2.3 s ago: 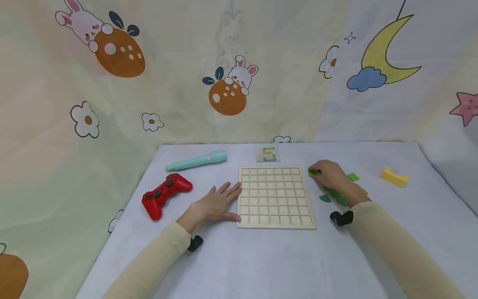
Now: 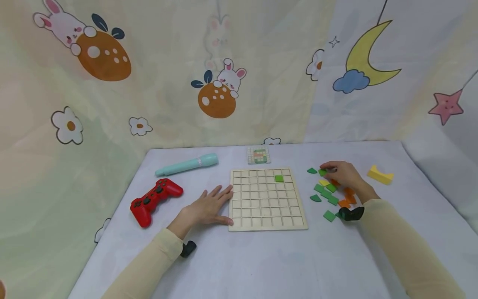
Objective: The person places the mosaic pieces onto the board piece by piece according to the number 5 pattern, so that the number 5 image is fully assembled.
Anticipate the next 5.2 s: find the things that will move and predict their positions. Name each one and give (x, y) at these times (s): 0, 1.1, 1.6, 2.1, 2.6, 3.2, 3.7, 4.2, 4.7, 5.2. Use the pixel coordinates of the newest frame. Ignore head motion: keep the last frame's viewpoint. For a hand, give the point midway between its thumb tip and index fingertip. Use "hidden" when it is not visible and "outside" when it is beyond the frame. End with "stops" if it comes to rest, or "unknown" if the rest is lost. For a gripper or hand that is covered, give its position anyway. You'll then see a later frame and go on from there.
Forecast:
light green square tile: (323, 173) (270, 178) stops
light green square tile: (342, 176) (342, 176) (342, 176) (342, 176) (342, 176) (339, 175) (339, 175) (316, 167) (263, 177) (261, 179)
right hand: (325, 172) (270, 179) (270, 179) (278, 173) (345, 172) (340, 176) (341, 176) (316, 167) (262, 178) (260, 180)

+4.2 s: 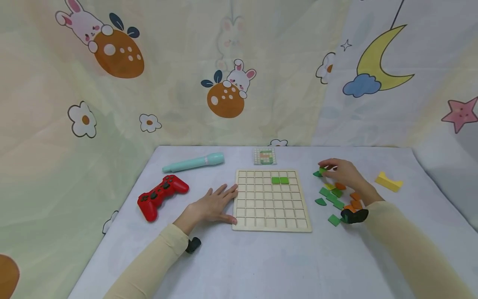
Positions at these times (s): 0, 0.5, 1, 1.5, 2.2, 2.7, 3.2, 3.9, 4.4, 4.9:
light green square tile: (323, 170) (269, 178) stops
orange square tile: (340, 187) (340, 187) (340, 187) (340, 187) (340, 187) (341, 185) (322, 178) (260, 186) stops
right hand: (323, 170) (268, 178) (266, 180) (288, 174) (345, 185) (344, 186) (323, 178) (261, 186) stops

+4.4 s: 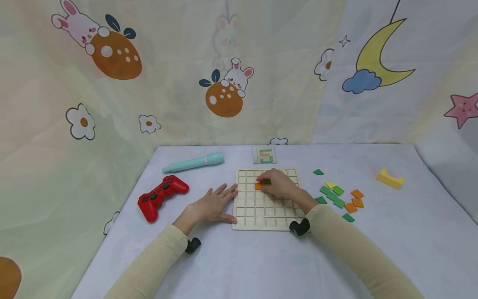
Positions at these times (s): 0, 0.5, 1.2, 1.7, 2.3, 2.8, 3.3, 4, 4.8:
orange square tile: (358, 194) (358, 194) (357, 194) (356, 194) (336, 184) (270, 190) (259, 192) stops
right hand: (260, 186) (261, 186) (324, 180) (356, 192) (336, 182) (269, 191) (256, 194) (269, 192) (362, 203)

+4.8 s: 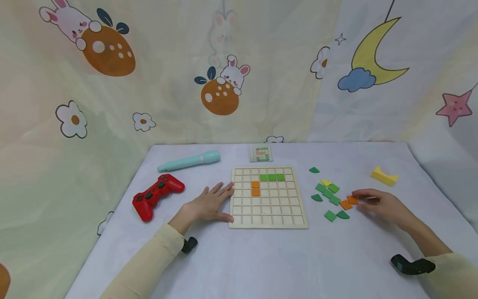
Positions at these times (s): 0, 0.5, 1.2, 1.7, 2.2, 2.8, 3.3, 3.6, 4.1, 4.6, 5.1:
orange square tile: (353, 200) (354, 200) (293, 191) (265, 192) stops
orange square tile: (346, 204) (346, 204) (346, 204) (346, 204) (346, 204) (346, 204) (346, 204) (346, 204) (344, 199) (299, 192) (274, 193)
right hand: (357, 200) (357, 201) (295, 190) (266, 191) (267, 191) (321, 193) (349, 204) (348, 204) (346, 198) (300, 191) (275, 192)

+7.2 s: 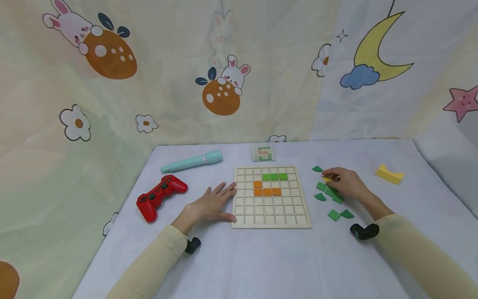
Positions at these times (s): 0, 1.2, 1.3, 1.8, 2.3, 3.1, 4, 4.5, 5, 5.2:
yellow mosaic tile: (328, 179) (285, 191) stops
light green square tile: (337, 188) (337, 188) (337, 188) (337, 188) (337, 188) (338, 187) (295, 198) (275, 205) (259, 209) (260, 209)
right hand: (327, 179) (283, 192) (283, 192) (293, 181) (331, 174) (341, 188) (296, 199) (276, 207) (258, 212) (259, 212)

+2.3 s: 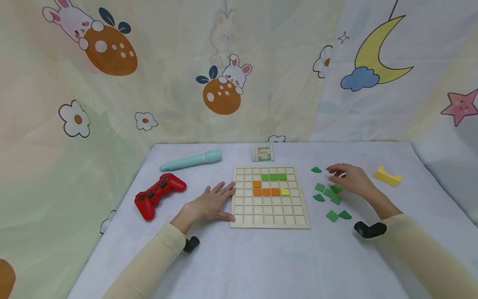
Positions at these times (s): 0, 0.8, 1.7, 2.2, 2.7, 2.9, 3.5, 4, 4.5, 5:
light green square tile: (336, 189) (337, 188) (294, 198) (275, 205) (258, 209) stops
right hand: (330, 175) (340, 189) (296, 199) (275, 207) (257, 212) (258, 211) (262, 210) (305, 196) (322, 202) (317, 202)

